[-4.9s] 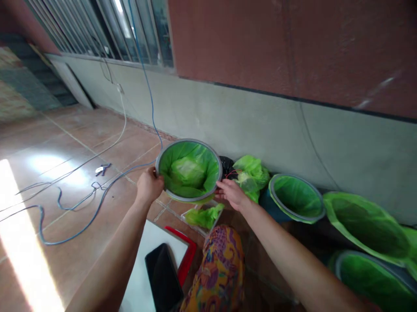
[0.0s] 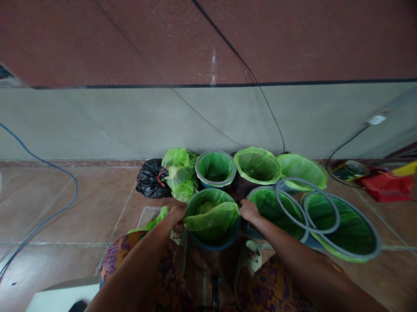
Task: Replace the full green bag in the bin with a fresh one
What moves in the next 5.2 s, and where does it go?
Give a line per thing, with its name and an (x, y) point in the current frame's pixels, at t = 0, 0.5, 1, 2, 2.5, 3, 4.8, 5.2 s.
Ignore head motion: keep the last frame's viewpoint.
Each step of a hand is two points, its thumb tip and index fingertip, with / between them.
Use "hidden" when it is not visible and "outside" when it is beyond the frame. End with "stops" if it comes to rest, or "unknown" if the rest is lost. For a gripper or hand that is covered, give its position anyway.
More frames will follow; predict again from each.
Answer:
right hand: (240, 210)/(238, 207) (239, 187)/(239, 190) (235, 197)/(231, 195) (230, 199)/(228, 198) (244, 187)/(241, 183) (239, 189)/(237, 193) (235, 239)/(231, 229) (238, 208)/(235, 206)

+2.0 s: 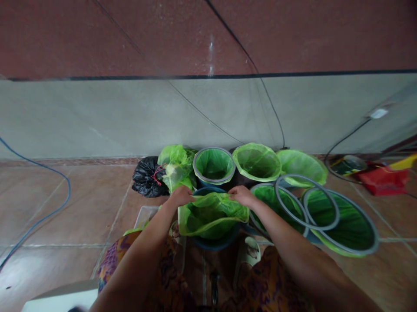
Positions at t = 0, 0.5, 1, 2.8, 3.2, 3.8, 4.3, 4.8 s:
left hand: (194, 199)/(193, 199) (180, 185)/(180, 185) (200, 204)/(201, 191) unknown
right hand: (230, 197)/(227, 196) (243, 185)/(241, 181) (239, 188)/(236, 191) (235, 239)/(231, 229) (238, 207)/(234, 205) (233, 214)/(231, 208) (240, 184)/(237, 176) (242, 173)/(240, 168)

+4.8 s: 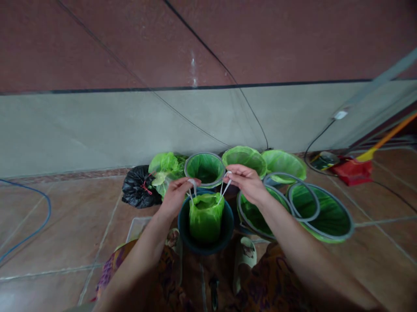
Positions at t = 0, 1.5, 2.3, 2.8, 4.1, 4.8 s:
left hand: (191, 179)/(196, 183) (202, 190)/(205, 194) (207, 194)/(209, 200) (220, 211)/(224, 212) (210, 198)/(215, 199) (204, 197)/(204, 200)
right hand: (229, 173)/(227, 169) (227, 185)/(227, 181) (211, 195)/(220, 206) (216, 183)/(221, 193) (211, 200)/(206, 199) (221, 192)/(220, 196)

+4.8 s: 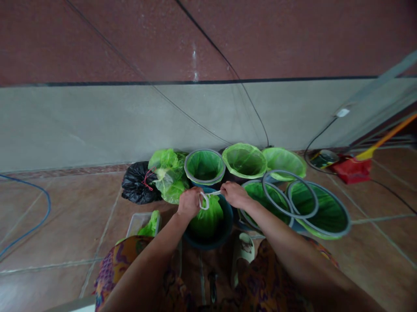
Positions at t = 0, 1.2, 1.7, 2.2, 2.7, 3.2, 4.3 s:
full green drawstring bag: (206, 218) (206, 219) (205, 219) (206, 219) (206, 219) (206, 217) (162, 193)
left hand: (204, 195)/(204, 199) (214, 191)/(213, 197) (212, 197)/(208, 196) (210, 197)/(212, 196) (211, 196)/(211, 196) (202, 207)/(205, 198) (135, 166)/(131, 159)
right hand: (221, 191)/(220, 194) (211, 198)/(207, 195) (211, 200)/(214, 203) (213, 196)/(210, 198) (214, 195)/(212, 199) (221, 198)/(218, 200) (169, 165)/(167, 168)

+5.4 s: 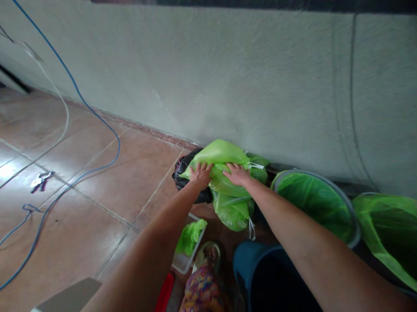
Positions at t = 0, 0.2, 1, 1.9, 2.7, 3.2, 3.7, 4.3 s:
fresh green bag: (190, 237) (190, 237) (182, 266) hidden hidden hidden hidden hidden
left hand: (211, 178)/(212, 165) (207, 175)/(206, 162) (205, 231)/(203, 227) outside outside outside (281, 290)/(255, 266) unknown
right hand: (223, 170)/(226, 163) (225, 166)/(229, 158) (294, 269)/(281, 251) unknown

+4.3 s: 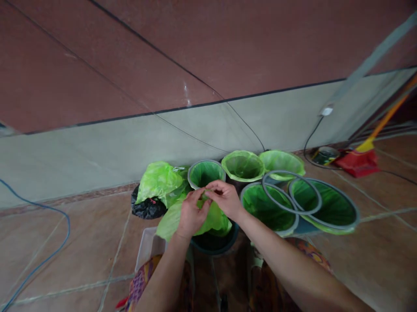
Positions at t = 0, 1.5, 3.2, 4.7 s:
fresh green bag: (194, 218) (180, 212) (234, 219) (207, 220)
left hand: (210, 199)/(210, 189) (149, 188)/(146, 191) unknown
right hand: (205, 192)/(206, 190) (204, 214)/(206, 213) (239, 180)/(240, 185) (222, 207)/(218, 198)

